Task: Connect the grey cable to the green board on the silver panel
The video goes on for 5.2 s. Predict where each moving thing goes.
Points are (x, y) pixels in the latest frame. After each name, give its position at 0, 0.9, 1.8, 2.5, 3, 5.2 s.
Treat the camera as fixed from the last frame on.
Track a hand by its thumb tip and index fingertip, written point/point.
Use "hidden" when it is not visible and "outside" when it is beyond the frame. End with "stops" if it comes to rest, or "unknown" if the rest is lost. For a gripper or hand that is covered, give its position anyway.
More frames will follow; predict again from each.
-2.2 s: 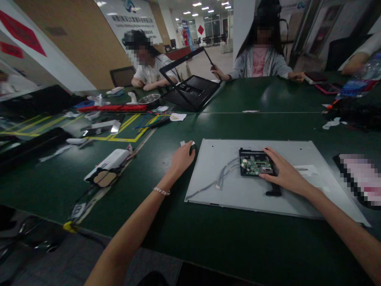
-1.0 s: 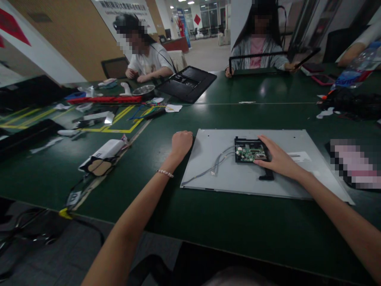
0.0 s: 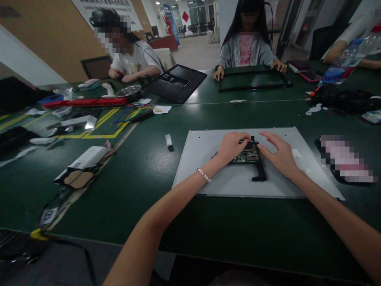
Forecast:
short white tape piece: (248, 141) (242, 136) (242, 139) stops
left hand: (247, 139)/(251, 140) (239, 138)/(246, 132) (237, 145)/(243, 133) stops
right hand: (261, 146)/(258, 134) (264, 140)/(259, 139) (249, 141)/(245, 142) (248, 140)/(245, 142) stops

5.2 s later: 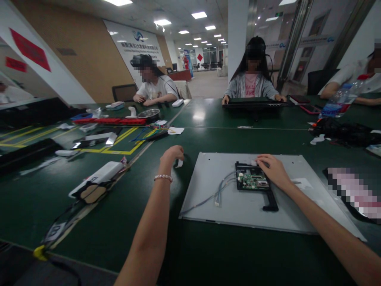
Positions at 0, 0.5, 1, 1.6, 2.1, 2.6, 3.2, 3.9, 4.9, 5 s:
long white tape strip: hidden hidden hidden (224, 182) (224, 183) (225, 184) (226, 184) (228, 188) stops
right hand: (259, 161)/(255, 163) (259, 161)/(255, 162) (260, 161)/(255, 161) (257, 160)/(251, 156) (238, 195)/(227, 192) (234, 193)/(231, 196) (234, 194)/(231, 197) (226, 225)/(225, 201) (236, 232)/(228, 208) (244, 225)/(234, 202)

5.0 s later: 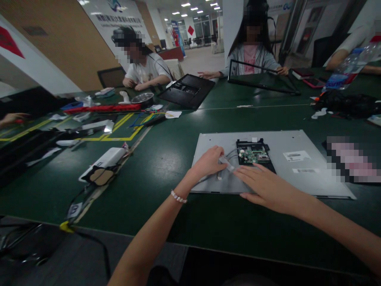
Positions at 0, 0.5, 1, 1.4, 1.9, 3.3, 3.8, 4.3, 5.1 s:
silver panel: (261, 162) (261, 162) (261, 162) (255, 161) (226, 163) (186, 156) (181, 154) stops
green circuit board in black bracket: (254, 154) (254, 154) (254, 154) (254, 154) (219, 152) (172, 139) (172, 139) (175, 140) (172, 136)
long white tape strip: (227, 164) (148, 145) (148, 145) (148, 145) (148, 145) (148, 145) (148, 145) (148, 145) (148, 134)
left hand: (226, 165)/(224, 157) (227, 164)/(226, 153) (225, 153)/(226, 146) (240, 164)/(241, 154) (250, 172)/(248, 158) (224, 163)/(220, 159) (210, 161)/(210, 154) (187, 153)/(184, 144) (168, 143)/(167, 135)
right hand: (243, 192)/(234, 175) (310, 151)/(311, 149) (313, 154)/(317, 153) (306, 156)/(309, 154) (280, 167)/(280, 160) (225, 166)/(222, 156) (213, 165)/(214, 154) unknown

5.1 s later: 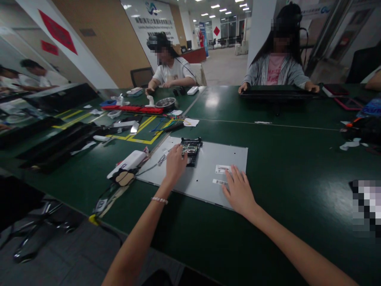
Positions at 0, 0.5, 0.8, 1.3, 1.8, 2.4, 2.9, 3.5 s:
silver panel: (198, 168) (198, 168) (198, 168) (198, 168) (198, 168) (198, 171) (201, 176) (223, 184)
long white tape strip: (170, 148) (170, 142) (191, 133) (190, 134) (191, 131) (191, 134) stops
left hand: (185, 153)/(185, 146) (169, 141)/(171, 141) (190, 138)/(192, 140) (194, 143)/(198, 134) (191, 140)/(193, 129) (162, 154)/(160, 148) unknown
right hand: (224, 185)/(226, 171) (224, 185)/(226, 172) (224, 185)/(226, 171) (224, 185)/(226, 171) (224, 185)/(226, 171) (227, 190)/(227, 174) (251, 174)/(250, 162) (297, 181)/(288, 170)

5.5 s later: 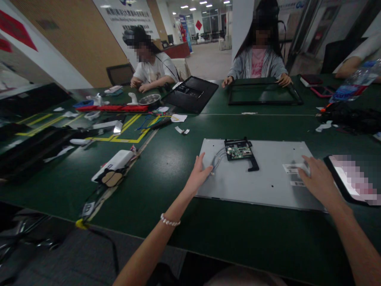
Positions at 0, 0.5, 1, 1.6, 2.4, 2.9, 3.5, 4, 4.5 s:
green circuit board in black bracket: (239, 150) (239, 150) (241, 151) (251, 162) stops
short white tape piece: (186, 132) (186, 132) (186, 132) (186, 132) (187, 130) (187, 129) (218, 152) stops
left hand: (213, 167)/(205, 153) (231, 160)/(222, 137) (232, 163)/(229, 137) (239, 176)/(243, 146) (197, 135)/(197, 127) (184, 132)/(185, 134) (214, 155)/(215, 156) (217, 148)/(220, 145) (214, 152)/(216, 155)
right hand: (299, 169)/(301, 157) (270, 160)/(267, 152) (270, 161)/(266, 153) (262, 169)/(264, 146) (259, 176)/(259, 151) stops

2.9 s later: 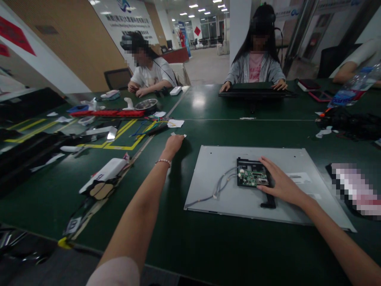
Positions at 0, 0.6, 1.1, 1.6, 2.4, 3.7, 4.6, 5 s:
short white tape piece: (185, 136) (217, 160) (218, 160) (219, 158) hidden hidden hidden hidden
long white tape strip: (173, 134) hidden hidden hidden (207, 156) stops
left hand: (181, 139)/(182, 141) (212, 163)/(214, 164) (215, 156)/(219, 153) (213, 161)/(215, 163) (251, 155)/(252, 156) (258, 160)/(257, 160) stops

